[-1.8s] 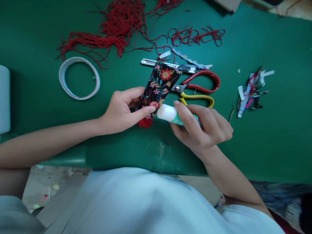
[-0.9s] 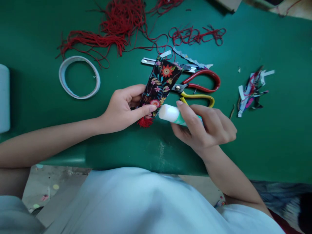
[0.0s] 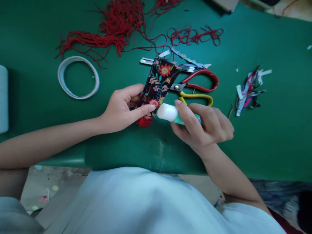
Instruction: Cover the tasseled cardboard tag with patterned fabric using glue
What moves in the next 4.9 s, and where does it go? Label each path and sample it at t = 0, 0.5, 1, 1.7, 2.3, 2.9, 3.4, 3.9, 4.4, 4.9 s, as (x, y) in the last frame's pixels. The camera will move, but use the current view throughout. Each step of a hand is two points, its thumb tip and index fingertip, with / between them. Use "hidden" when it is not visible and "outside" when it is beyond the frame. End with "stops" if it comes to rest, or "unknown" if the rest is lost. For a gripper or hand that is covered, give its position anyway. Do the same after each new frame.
floral fabric-covered tag with red tassel: (157, 86) (157, 86) (158, 87) (157, 84) (165, 103) (164, 107) (163, 106) (161, 95) (153, 86) (156, 89)
green and white glue stick: (178, 115) (179, 114) (181, 111) (196, 116) (192, 116) (192, 126) (187, 126) (196, 116) (190, 117) (189, 114)
left hand: (158, 107)/(153, 102) (158, 107)/(155, 101) (158, 107)/(154, 100) (160, 107)/(156, 99) (162, 126)/(164, 117) (164, 128)/(163, 120) (165, 127)/(160, 119) (163, 116)/(161, 109) (159, 107)/(155, 97) (159, 111)/(157, 99)
right hand: (172, 112)/(174, 100) (174, 112)/(175, 100) (176, 107)/(179, 95) (174, 116)/(191, 104) (162, 129)/(161, 121) (157, 127)/(165, 128) (154, 126)/(170, 133) (166, 119)/(168, 121) (167, 116)/(176, 116) (167, 111)/(173, 113)

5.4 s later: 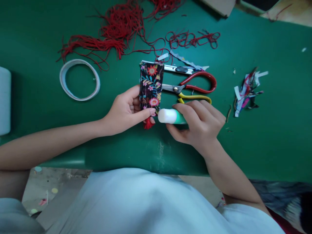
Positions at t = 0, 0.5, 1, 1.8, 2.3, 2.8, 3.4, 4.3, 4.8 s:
right hand: (167, 118)/(173, 107) (170, 114)/(174, 105) (171, 112)/(171, 103) (175, 113)/(174, 102) (175, 106)/(167, 105) (175, 108)/(166, 107) (171, 112)/(173, 100) (168, 108)/(166, 108) (172, 112)/(171, 100)

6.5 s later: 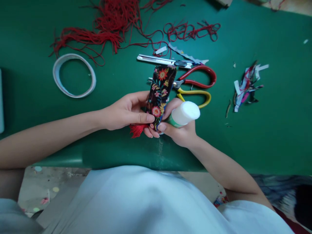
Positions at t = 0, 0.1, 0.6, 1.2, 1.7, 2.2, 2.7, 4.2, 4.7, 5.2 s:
floral fabric-covered tag with red tassel: (159, 96) (159, 96) (159, 91) (157, 91) (157, 91) (157, 92) (154, 89) (158, 96) (158, 95) (163, 108)
green and white glue stick: (180, 116) (180, 116) (179, 125) (188, 120) (185, 120) (180, 122) (185, 121) (189, 116) (184, 118) (194, 114)
left hand: (160, 119)/(158, 110) (161, 120)/(157, 111) (160, 116)/(157, 108) (160, 115)/(157, 104) (161, 116)/(158, 104) (163, 115)/(156, 105) (160, 112)/(156, 102) (158, 110)/(162, 110) (162, 111)/(160, 110) (159, 123)/(162, 121)
right hand: (156, 131)/(165, 117) (154, 128)/(165, 120) (154, 120)/(161, 125) (159, 117)/(165, 123) (158, 117)/(164, 122) (156, 117)/(165, 124) (158, 117)/(163, 120) (165, 119)/(167, 119) (158, 119)/(168, 126) (170, 112)/(173, 111)

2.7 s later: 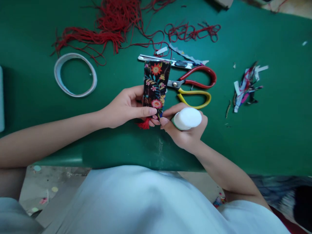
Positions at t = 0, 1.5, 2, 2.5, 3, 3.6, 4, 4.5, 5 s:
floral fabric-covered tag with red tassel: (156, 89) (159, 95) (159, 95) (164, 108) (160, 115) (144, 110) (137, 123) stops
green and white glue stick: (185, 120) (190, 116) (184, 118) (195, 114) (193, 114) (183, 113) (177, 118) (173, 117) (172, 117)
left hand: (161, 112)/(157, 102) (159, 110)/(163, 110) (163, 111)/(161, 110) (159, 123)/(163, 121) (158, 121)/(156, 123) (158, 94)/(151, 98) (157, 119)/(157, 123) (157, 123)/(154, 128) (156, 122)/(155, 128)
right hand: (159, 117)/(164, 119) (166, 119)/(168, 119) (159, 119)/(169, 125) (171, 112)/(174, 110) (165, 113)/(172, 116) (178, 119)/(180, 106) (169, 126)/(172, 112) (170, 123)/(165, 109) (169, 120)/(162, 109)

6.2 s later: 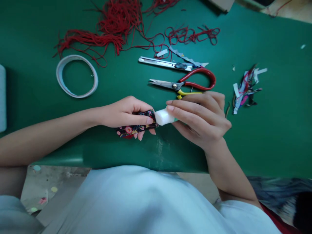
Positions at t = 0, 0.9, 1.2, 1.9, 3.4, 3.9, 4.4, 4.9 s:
green and white glue stick: (172, 115) (178, 113) (173, 117) (184, 121) (189, 111) (190, 113) (193, 112) (178, 118)
right hand: (170, 116)/(164, 109) (174, 114)/(172, 107) (169, 116)/(165, 113) (159, 126)/(166, 116) (163, 115)/(175, 112) (168, 115)/(175, 110) (169, 117)/(176, 111) (170, 119)/(171, 109)

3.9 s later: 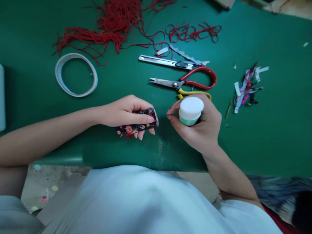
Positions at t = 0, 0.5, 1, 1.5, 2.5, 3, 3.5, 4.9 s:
floral fabric-covered tag with red tassel: (138, 124) (138, 123) (138, 123) (138, 123) (138, 122) (141, 122) (140, 131) (140, 129)
green and white glue stick: (191, 112) (194, 111) (179, 117) (173, 117) (176, 111) (182, 118) (164, 128) (166, 130)
left hand: (158, 124)/(153, 127) (157, 124)/(154, 127) (159, 124)/(154, 128) (157, 123)/(154, 127) (158, 123)/(156, 126) (162, 122)/(153, 124) (154, 136)/(150, 139) (157, 136)/(153, 137)
right hand: (168, 114)/(175, 109) (170, 116)/(177, 110) (170, 118)/(172, 108) (170, 113)/(163, 108) (170, 109)/(168, 98) (163, 120)/(170, 112) (155, 135)/(153, 123) (154, 132)/(159, 127)

